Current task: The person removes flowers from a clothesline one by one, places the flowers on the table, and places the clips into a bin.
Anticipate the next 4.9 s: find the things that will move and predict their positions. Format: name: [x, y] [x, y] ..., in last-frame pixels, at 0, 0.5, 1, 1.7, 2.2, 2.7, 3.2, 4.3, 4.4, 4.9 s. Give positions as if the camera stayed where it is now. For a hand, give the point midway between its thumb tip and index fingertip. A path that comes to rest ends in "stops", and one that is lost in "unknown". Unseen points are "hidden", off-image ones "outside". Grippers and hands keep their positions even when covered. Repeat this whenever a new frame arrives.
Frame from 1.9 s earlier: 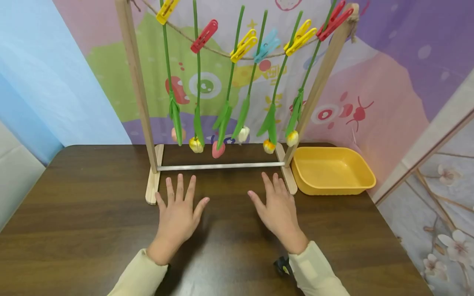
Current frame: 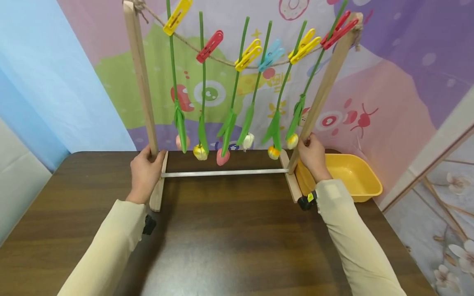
left hand: [165, 152] [162, 152] [162, 156] [162, 156] [162, 152] [155, 155] [159, 152] [164, 141] [165, 140] [166, 122]
right hand: [296, 139] [297, 141] [297, 142] [296, 142] [296, 141] [306, 140] [302, 141] [272, 136] [269, 135] [247, 116]

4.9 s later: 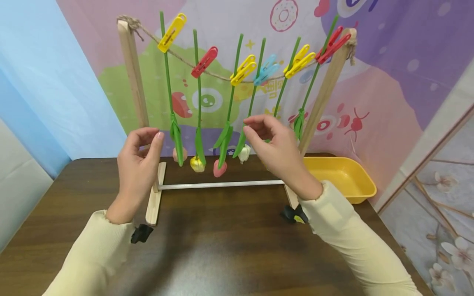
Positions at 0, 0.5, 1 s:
left hand: [162, 134] [165, 113] [166, 93]
right hand: [242, 128] [216, 94] [190, 52]

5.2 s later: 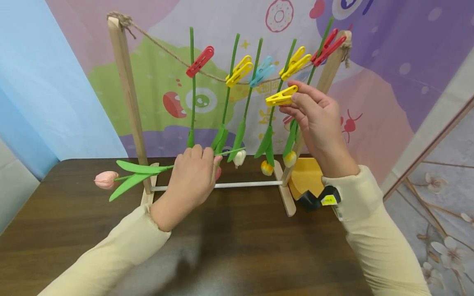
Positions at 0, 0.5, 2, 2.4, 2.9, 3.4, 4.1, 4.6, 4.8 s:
yellow clothespin: [281, 97] [305, 115] [316, 162] [313, 167] [309, 169] [302, 171] [298, 174] stops
light pink tulip: [159, 169] [164, 184] [185, 197] [188, 197] [197, 198] [204, 198] stops
left hand: [212, 162] [216, 170] [229, 190] [232, 191] [236, 193] [240, 193] [240, 192] [238, 193] [237, 196]
right hand: [285, 91] [307, 110] [316, 159] [313, 161] [308, 166] [302, 167] [297, 171] stops

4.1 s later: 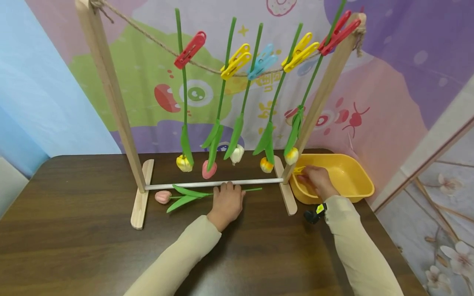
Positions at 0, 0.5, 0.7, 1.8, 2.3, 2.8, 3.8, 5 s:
light pink tulip: [200, 195] [201, 196] [200, 197] [202, 200] stops
left hand: [239, 191] [237, 192] [235, 194] [235, 194] [227, 194] [211, 196] [186, 197] [173, 160]

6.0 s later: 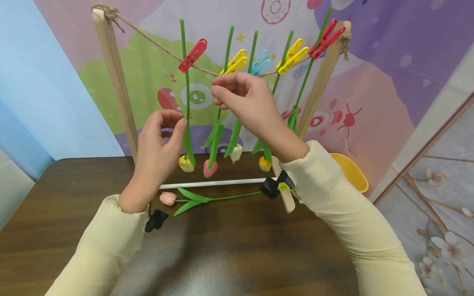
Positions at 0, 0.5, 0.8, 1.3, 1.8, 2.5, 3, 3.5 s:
left hand: [183, 120] [183, 105] [185, 96] [188, 82] [193, 80] stops
right hand: [212, 91] [200, 55] [198, 44] [198, 46] [198, 47] [196, 50] stops

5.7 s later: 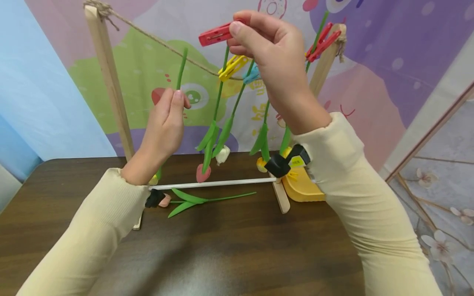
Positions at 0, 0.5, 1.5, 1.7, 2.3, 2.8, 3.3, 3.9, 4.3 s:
red clothespin: hidden [250, 55] [285, 105] [290, 111] [305, 118] [315, 123] [318, 135] [317, 149] [318, 157]
yellow tulip: hidden [188, 110] [160, 159] [163, 165] [163, 173] [170, 180] [178, 188] [181, 198] [185, 202]

